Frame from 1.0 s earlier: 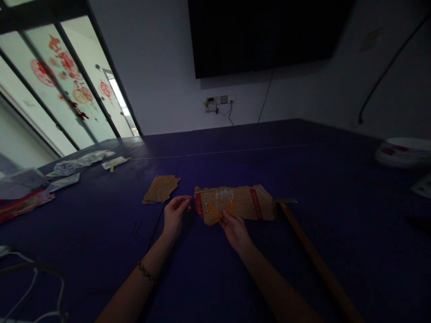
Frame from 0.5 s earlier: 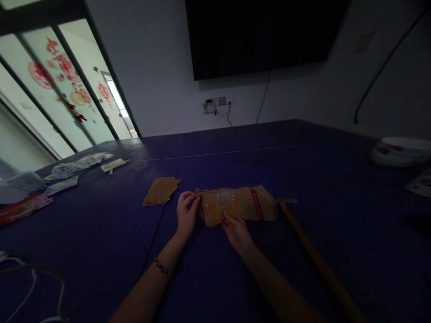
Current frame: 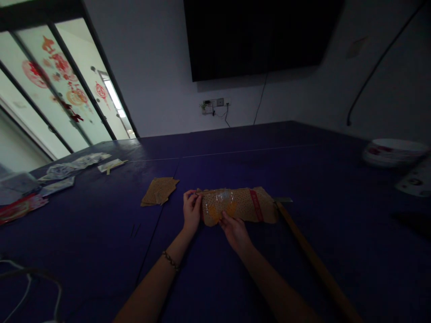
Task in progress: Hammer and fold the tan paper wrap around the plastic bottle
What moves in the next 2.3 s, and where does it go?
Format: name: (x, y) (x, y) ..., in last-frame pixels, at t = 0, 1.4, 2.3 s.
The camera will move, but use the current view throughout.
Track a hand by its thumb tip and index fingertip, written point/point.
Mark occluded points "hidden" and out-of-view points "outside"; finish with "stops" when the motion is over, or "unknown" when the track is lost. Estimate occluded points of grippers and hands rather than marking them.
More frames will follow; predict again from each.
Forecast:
small dark nail: (201, 194) (207, 200) (206, 200)
left hand: (199, 197)/(203, 200) (207, 203)/(208, 202) (206, 203)/(207, 202)

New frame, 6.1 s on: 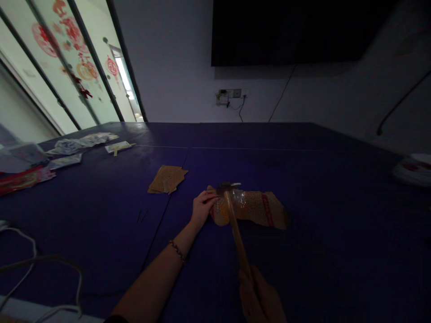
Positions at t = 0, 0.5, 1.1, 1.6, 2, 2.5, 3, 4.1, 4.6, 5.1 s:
wooden-handled hammer: hidden (234, 243) (235, 243) (243, 241) (235, 238) (237, 242) (238, 236) (236, 238) stops

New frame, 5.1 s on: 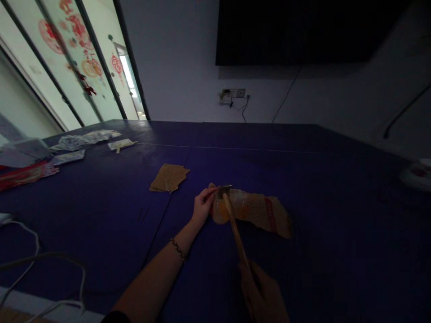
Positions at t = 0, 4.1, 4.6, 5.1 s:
wooden-handled hammer: (238, 240) (333, 262) (338, 266) (338, 266)
left hand: (215, 195)/(218, 190) (213, 196)/(211, 188) (216, 198)/(213, 188) (206, 191)/(209, 189)
right hand: (243, 263)/(233, 265) (326, 277)/(338, 280) (240, 218)/(243, 213) (241, 215)/(244, 209)

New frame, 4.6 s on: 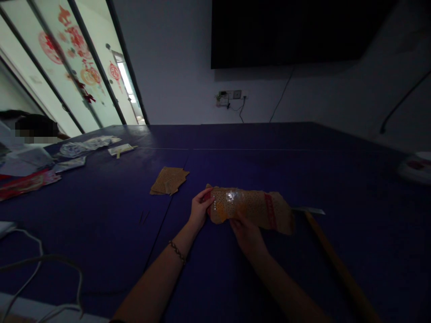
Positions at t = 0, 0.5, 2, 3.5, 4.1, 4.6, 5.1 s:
small dark nail: (145, 219) (145, 219) hidden (210, 187) (216, 189) (220, 191) hidden
left hand: (215, 199)/(212, 190) (204, 192)/(207, 190) (147, 221)/(153, 216) (200, 181)/(201, 179) (214, 193)/(215, 192) (216, 195)/(220, 194) (218, 196)/(222, 193)
right hand: (239, 218)/(242, 213) (240, 215)/(243, 209) (239, 213)/(243, 207) (243, 213)/(248, 209) stops

